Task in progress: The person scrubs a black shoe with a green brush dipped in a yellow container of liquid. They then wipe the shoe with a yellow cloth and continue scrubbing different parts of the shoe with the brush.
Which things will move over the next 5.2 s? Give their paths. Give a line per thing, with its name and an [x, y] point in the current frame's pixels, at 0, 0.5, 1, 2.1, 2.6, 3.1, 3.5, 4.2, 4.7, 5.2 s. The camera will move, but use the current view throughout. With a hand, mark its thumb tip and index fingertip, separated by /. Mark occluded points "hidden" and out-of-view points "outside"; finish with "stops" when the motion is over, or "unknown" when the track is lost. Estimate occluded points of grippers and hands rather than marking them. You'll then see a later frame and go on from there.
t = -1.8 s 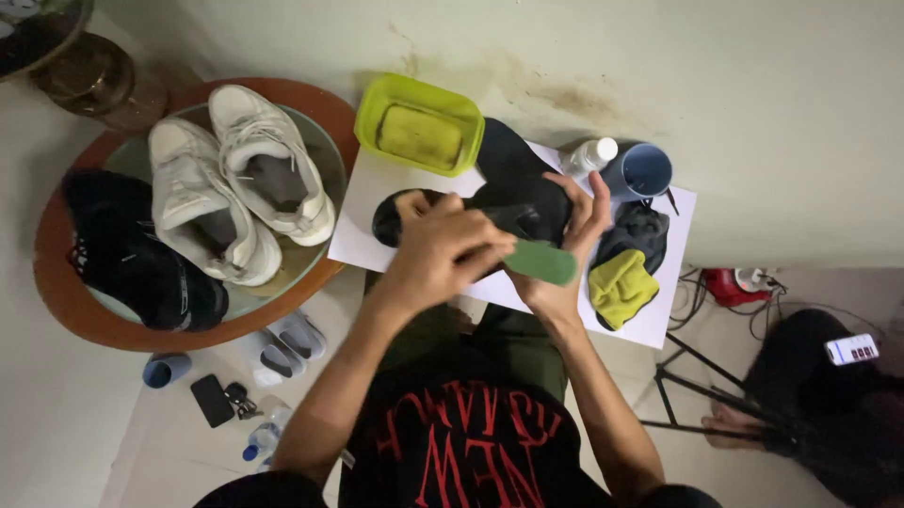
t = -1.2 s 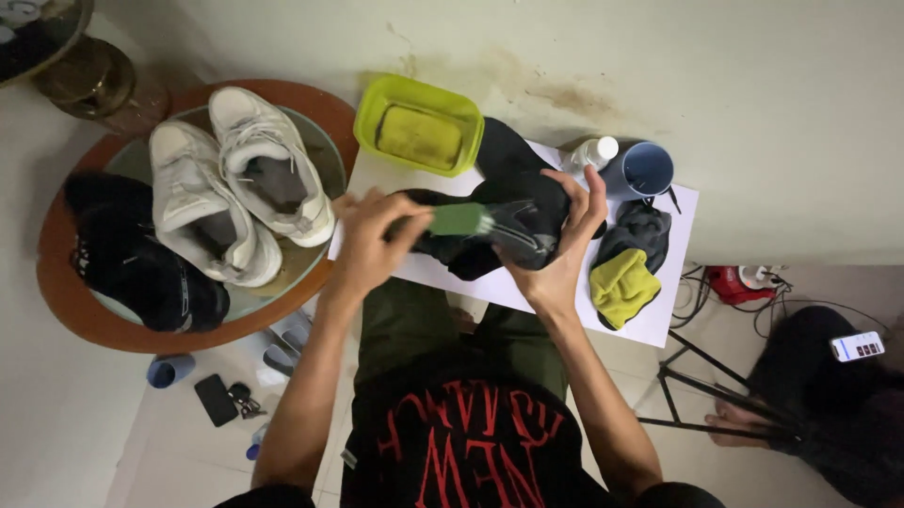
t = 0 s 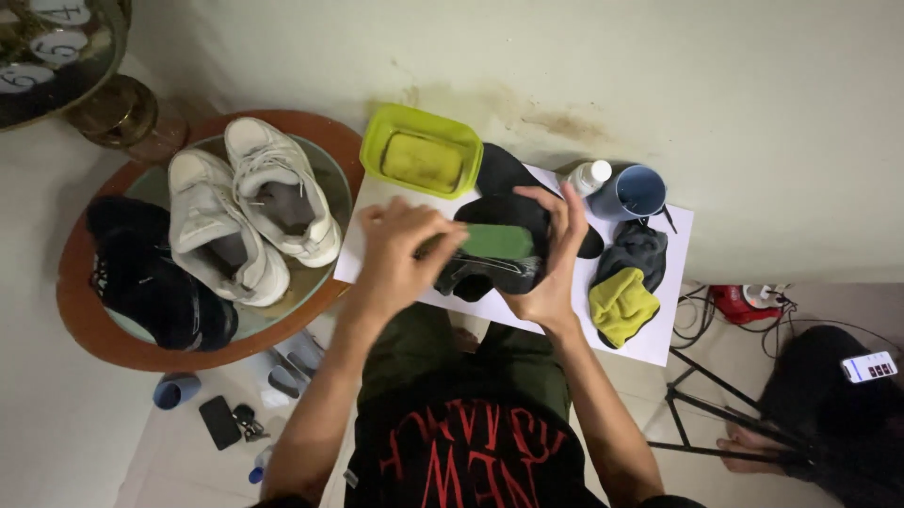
black sneaker with white side stripes: [487, 257] [487, 260] [482, 246] [485, 229] [479, 251] [489, 235] [490, 247] [486, 245] [463, 242] [497, 271]
green scrub brush: [492, 241] [506, 242] [490, 202] [512, 249] [498, 206] [492, 244] [489, 215] [432, 225] [487, 239] [496, 212]
left hand: [469, 237]/[458, 235] [484, 235]/[471, 240] [467, 201]/[449, 207] [494, 239]/[462, 248] [477, 209]/[454, 221] [462, 249]/[456, 247] [467, 224]/[454, 233] [415, 231]/[403, 236] [495, 275]/[491, 244] [473, 234]/[482, 247]
right hand: [477, 275]/[569, 184] [474, 260]/[568, 169] [474, 252]/[578, 164] [474, 247]/[584, 163] [477, 251]/[593, 165] [485, 250]/[600, 165] [492, 252]/[601, 169] [499, 263]/[597, 187] [509, 281]/[545, 210] [508, 344]/[537, 197]

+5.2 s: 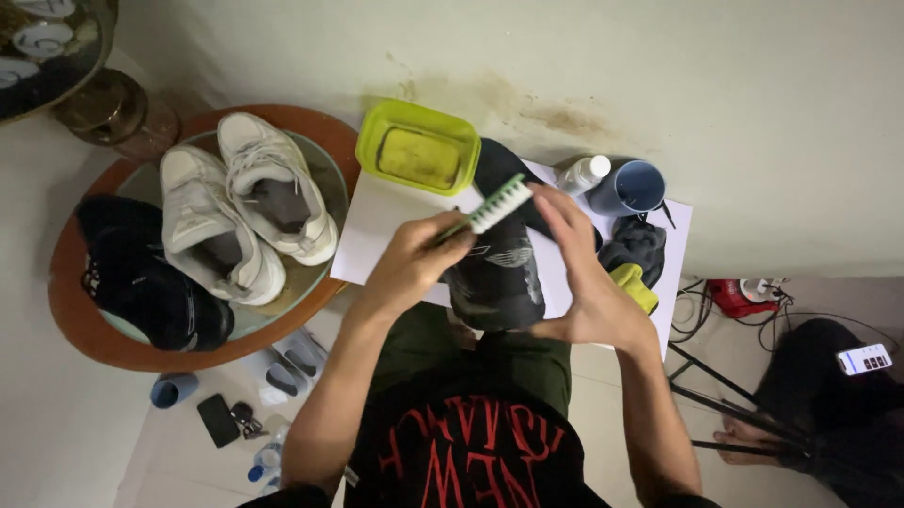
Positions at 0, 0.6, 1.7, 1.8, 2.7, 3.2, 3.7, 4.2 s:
black sneaker with white side stripes: [494, 268] [519, 261] [488, 259] [478, 255] [457, 252] [467, 238] [471, 252] [478, 234]
green scrub brush: [493, 209] [435, 143] [407, 140] [402, 161] [465, 206] [462, 247] [482, 225] [464, 244]
left hand: [471, 231]/[480, 244] [420, 144]/[415, 144] [379, 162]/[376, 156] [378, 180]/[380, 170] [431, 164]/[392, 215] [432, 196]/[400, 229] [454, 187]/[433, 215] [444, 208]/[398, 230]
right hand: [506, 340]/[533, 193] [555, 330]/[556, 208] [476, 324]/[520, 217] [467, 317]/[512, 204] [442, 304]/[464, 183] [458, 309]/[478, 190] [466, 303]/[489, 186] [469, 299]/[497, 184]

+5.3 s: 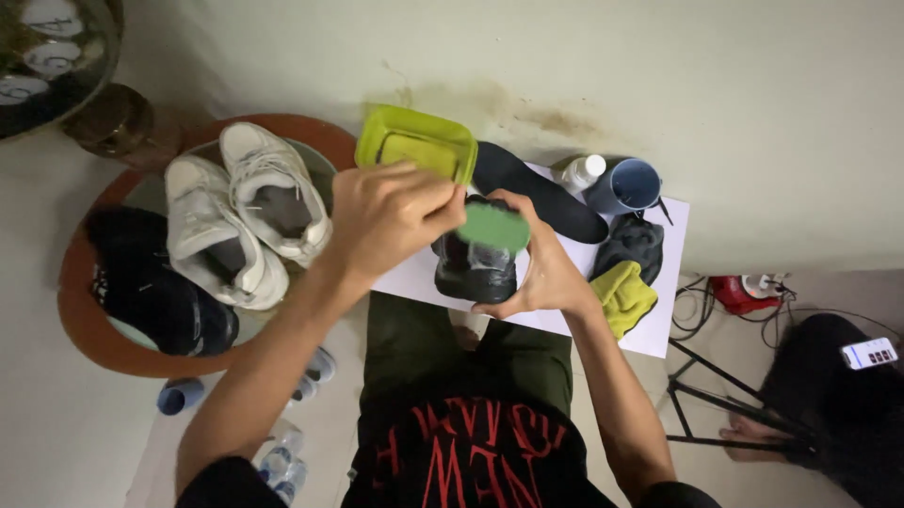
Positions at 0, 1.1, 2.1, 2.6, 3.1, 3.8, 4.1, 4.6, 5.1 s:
black sneaker with white side stripes: [476, 257] [479, 252] [463, 254] [469, 253] [480, 249] [501, 242] [510, 240] [517, 242] [519, 237]
green scrub brush: [489, 226] [468, 201] [492, 216] [471, 191] [486, 193] [478, 252] [493, 256] [509, 225] [499, 234]
left hand: [470, 179]/[419, 217] [433, 186]/[438, 205] [455, 161]/[442, 175] [441, 135]/[415, 151] [453, 156]/[414, 212] [458, 216]/[429, 256] [467, 217]/[439, 259] [478, 196]/[450, 235] [470, 200]/[443, 223]
right hand: [478, 314]/[490, 201] [477, 315]/[500, 198] [458, 310]/[477, 201] [462, 313]/[503, 179] [478, 314]/[494, 197] [505, 313]/[521, 194] [518, 306]/[534, 190] [530, 297]/[550, 182] [532, 301]/[548, 182]

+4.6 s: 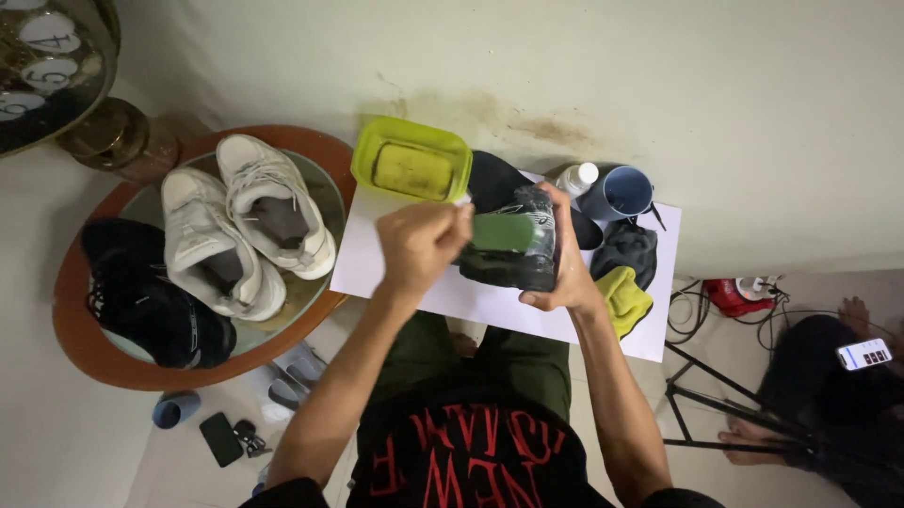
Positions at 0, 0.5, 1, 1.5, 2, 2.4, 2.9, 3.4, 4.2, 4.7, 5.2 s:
black sneaker with white side stripes: [508, 248] [511, 244] [504, 254] [490, 250] [473, 255] [451, 251] [451, 235] [466, 246] [472, 248] [461, 255] [453, 259]
green scrub brush: [500, 233] [490, 242] [500, 236] [448, 221] [446, 234] [422, 242] [422, 217] [436, 247] [445, 217] [439, 267] [429, 229]
left hand: [468, 205]/[442, 244] [460, 209]/[434, 233] [470, 212]/[441, 255] [424, 212]/[419, 247] [420, 216]/[415, 264] [394, 219]/[386, 270] [390, 200]/[378, 250] [408, 221]/[390, 258] [416, 206]/[406, 250] [416, 236]/[396, 285] [394, 212]/[385, 257]
right hand: [523, 303]/[539, 188] [525, 307]/[537, 188] [517, 308]/[521, 187] [515, 314]/[518, 193] [498, 310]/[490, 188] [476, 305]/[460, 188] [475, 289]/[464, 172] [489, 309]/[476, 194] [494, 306]/[487, 184] [483, 326]/[465, 208] [476, 322]/[460, 200]

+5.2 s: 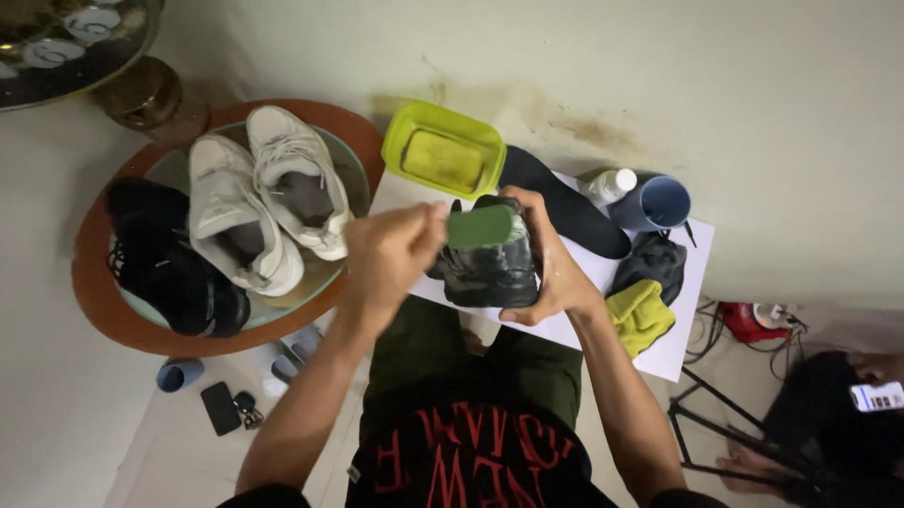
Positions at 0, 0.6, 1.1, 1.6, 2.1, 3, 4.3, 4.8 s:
black sneaker with white side stripes: [487, 258] [510, 251] [517, 259] [517, 243] [515, 263] [500, 245] [503, 261] [525, 279]
green scrub brush: [477, 227] [438, 197] [430, 140] [430, 140] [427, 159] stops
yellow and grey cloth: [644, 296] [644, 296] [644, 296] [644, 296] [644, 296] [631, 302] [557, 223] [566, 209]
left hand: [440, 206]/[422, 249] [404, 193]/[395, 226] [416, 158]/[413, 154] [430, 154]/[422, 146] [498, 235]/[509, 244] [495, 234]/[486, 237] [526, 236]/[521, 254] [526, 267]/[508, 276]
right hand: [504, 325]/[501, 199] [540, 318]/[543, 194] [549, 337]/[558, 211] [570, 307]/[566, 181] [572, 237]/[539, 144] [610, 314]/[634, 278] [576, 184]/[589, 171] [542, 214]/[520, 197]

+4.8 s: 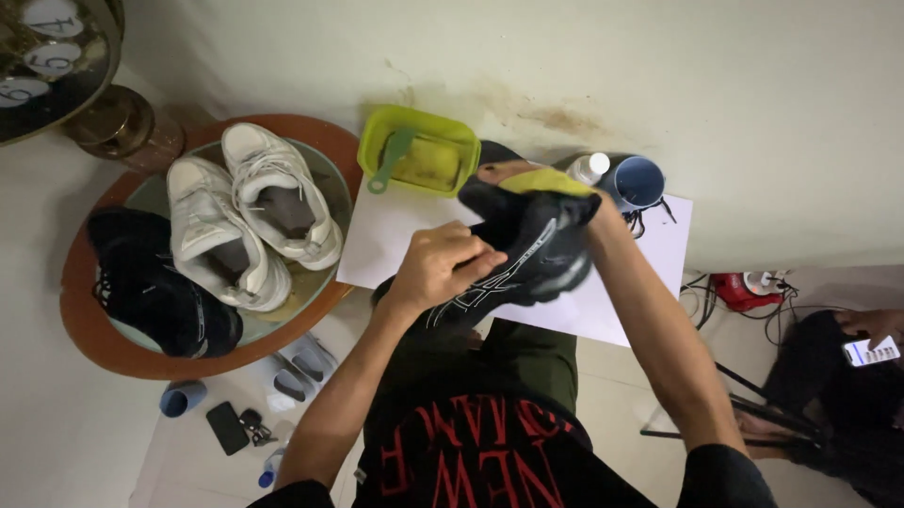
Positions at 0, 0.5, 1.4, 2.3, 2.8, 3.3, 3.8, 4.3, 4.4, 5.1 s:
black sneaker with white side stripes: [501, 265] [545, 293] [468, 281] [416, 309] [421, 320] [481, 340] [474, 309] [473, 285] [473, 284] [445, 269]
yellow and grey cloth: [537, 192] [423, 233] [511, 232] [486, 245] [485, 237] [492, 249] [531, 267] [539, 265] [537, 264] [554, 246]
left hand: [500, 253]/[486, 265] [523, 260]/[516, 268] [443, 213]/[443, 251] [384, 234]/[380, 267] [412, 253]/[387, 287] [506, 304]/[451, 323] [462, 247]/[426, 293] [440, 220]/[420, 277] [439, 220]/[420, 277] [486, 265]/[462, 300]
right hand: [516, 200]/[492, 186] [510, 184]/[502, 170] [518, 197]/[510, 191] [472, 228]/[470, 217] [469, 208]/[473, 197] [458, 221]/[457, 204] [509, 243]/[509, 229] [532, 241]/[531, 230] [519, 243]/[518, 224] [513, 272]/[502, 237]

